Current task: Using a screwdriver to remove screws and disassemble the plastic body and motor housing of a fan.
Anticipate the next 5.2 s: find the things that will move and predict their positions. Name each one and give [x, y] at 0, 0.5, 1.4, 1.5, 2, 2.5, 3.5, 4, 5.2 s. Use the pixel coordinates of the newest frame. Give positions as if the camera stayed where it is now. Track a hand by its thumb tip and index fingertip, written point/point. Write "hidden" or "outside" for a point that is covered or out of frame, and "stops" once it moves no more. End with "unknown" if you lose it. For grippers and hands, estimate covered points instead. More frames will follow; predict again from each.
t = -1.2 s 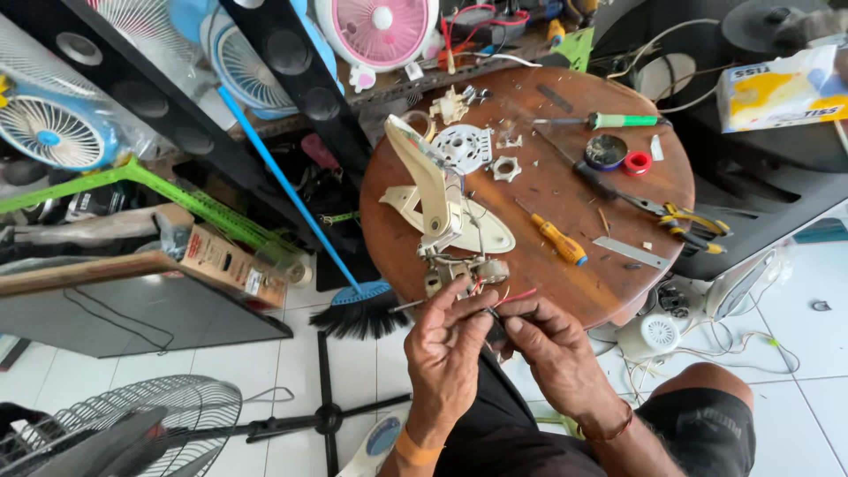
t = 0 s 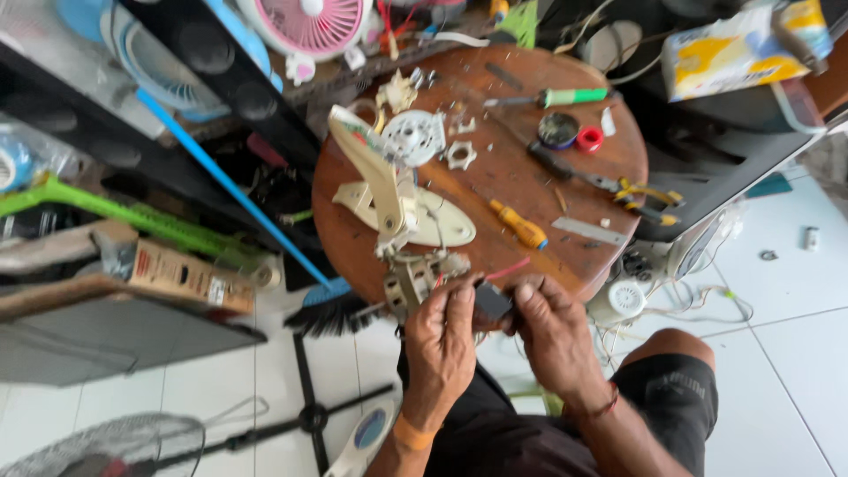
black capacitor with red wires: [492, 302] [477, 304] [461, 313] [465, 312] [464, 308] [469, 340] [425, 342] [426, 335] [451, 360]
yellow and black needle-nose pliers: [627, 192] [627, 192] [627, 192] [627, 192] [627, 192] [627, 192] [632, 187] [633, 227] [510, 357]
left hand: [463, 291]/[478, 275] [450, 300]/[462, 283] [432, 309]/[444, 294] [437, 308]/[448, 292] [439, 303]/[450, 288] [477, 351]/[479, 317] [412, 312]/[425, 321] [418, 303]/[425, 308] [473, 345]/[474, 345]
right hand: [522, 289]/[509, 302] [492, 269]/[478, 277] [471, 277]/[457, 286] [477, 278]/[464, 286] [478, 273]/[465, 285] [482, 344]/[474, 334] [631, 203]/[631, 168] [641, 239]/[626, 213] [513, 381]/[496, 351]

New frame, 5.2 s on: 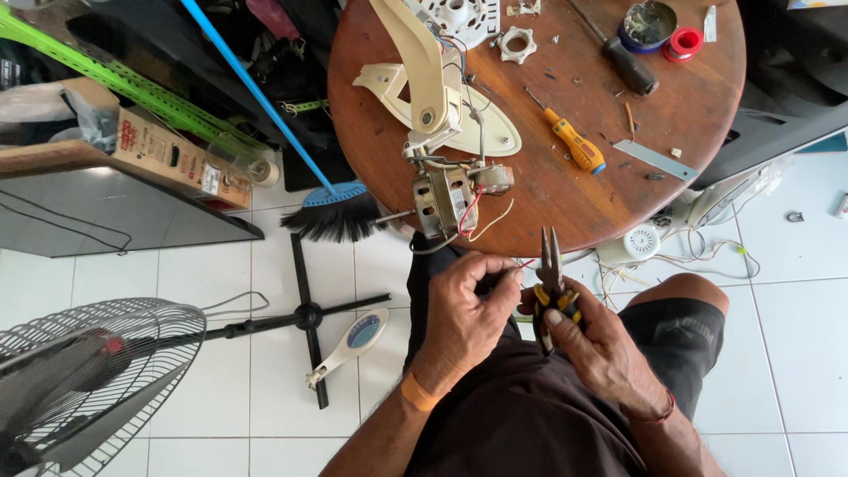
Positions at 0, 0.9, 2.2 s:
black capacitor with red wires: [488, 284] [507, 288] [507, 288]
right hand: [551, 313]/[532, 280] [541, 311]/[535, 271] [532, 305]/[540, 254]

